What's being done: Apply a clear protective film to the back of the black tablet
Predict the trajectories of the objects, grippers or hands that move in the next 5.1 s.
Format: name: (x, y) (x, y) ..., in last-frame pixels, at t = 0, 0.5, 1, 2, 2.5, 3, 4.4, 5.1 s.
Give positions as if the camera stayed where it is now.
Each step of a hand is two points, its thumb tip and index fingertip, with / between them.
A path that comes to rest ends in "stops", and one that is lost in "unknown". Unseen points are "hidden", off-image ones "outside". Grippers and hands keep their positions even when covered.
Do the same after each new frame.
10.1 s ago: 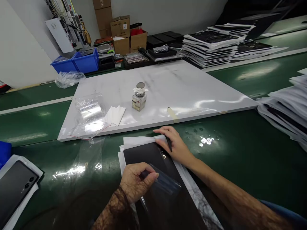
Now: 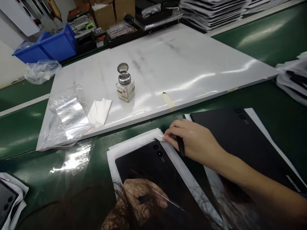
clear plastic film sheet: hidden (161, 187) (150, 189) (154, 191) (152, 188) (152, 189) (155, 192) (153, 188)
black tweezers: (181, 145) (130, 81) (208, 156) (209, 171) (210, 176) (190, 191) (206, 170) (185, 144)
small crumpled white wipe: (160, 137) (123, 77) stops
right hand: (165, 131)/(165, 138) (123, 72)/(122, 78) (177, 153)/(172, 152) (172, 175)/(187, 185) (183, 172)/(165, 164) (160, 177)/(164, 182) (172, 177)/(187, 185) (164, 141)/(173, 146)

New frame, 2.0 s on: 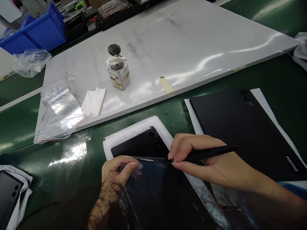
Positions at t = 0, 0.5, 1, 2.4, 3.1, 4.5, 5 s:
black tweezers: (204, 154) (205, 159) (185, 174) (201, 153) (181, 129) hidden hidden
left hand: (137, 161)/(138, 163) (134, 159)/(134, 157) (136, 159)/(136, 161) stops
right hand: (166, 160)/(180, 169) (176, 156)/(159, 149) (156, 162)/(159, 167) (165, 161)/(180, 168) (159, 127)/(170, 132) unknown

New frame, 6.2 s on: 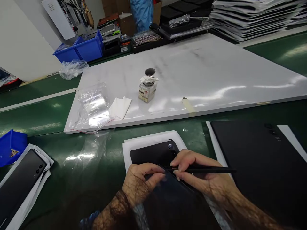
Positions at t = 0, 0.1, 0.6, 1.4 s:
clear plastic film sheet: (170, 185) (170, 186) (173, 185) (175, 192)
black tweezers: (204, 170) (204, 170) (215, 168) (208, 158)
right hand: (171, 167)/(177, 172) (171, 168)/(177, 172) (183, 162)/(190, 165) (184, 152)/(194, 156)

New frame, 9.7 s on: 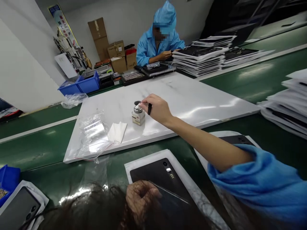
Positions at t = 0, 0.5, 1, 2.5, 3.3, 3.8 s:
clear plastic film sheet: (169, 198) (166, 201) (169, 207) stops
black tweezers: (150, 108) (194, 147) (193, 182) (191, 164) (199, 182) (195, 181)
left hand: (158, 189)/(158, 194) (153, 186)/(153, 187) (157, 191)/(159, 194) (156, 196)/(159, 195) stops
right hand: (141, 104)/(140, 107) (167, 139)/(169, 146) (169, 183)/(177, 187) (172, 161)/(182, 166) (176, 185)/(184, 189) (175, 182)/(183, 188)

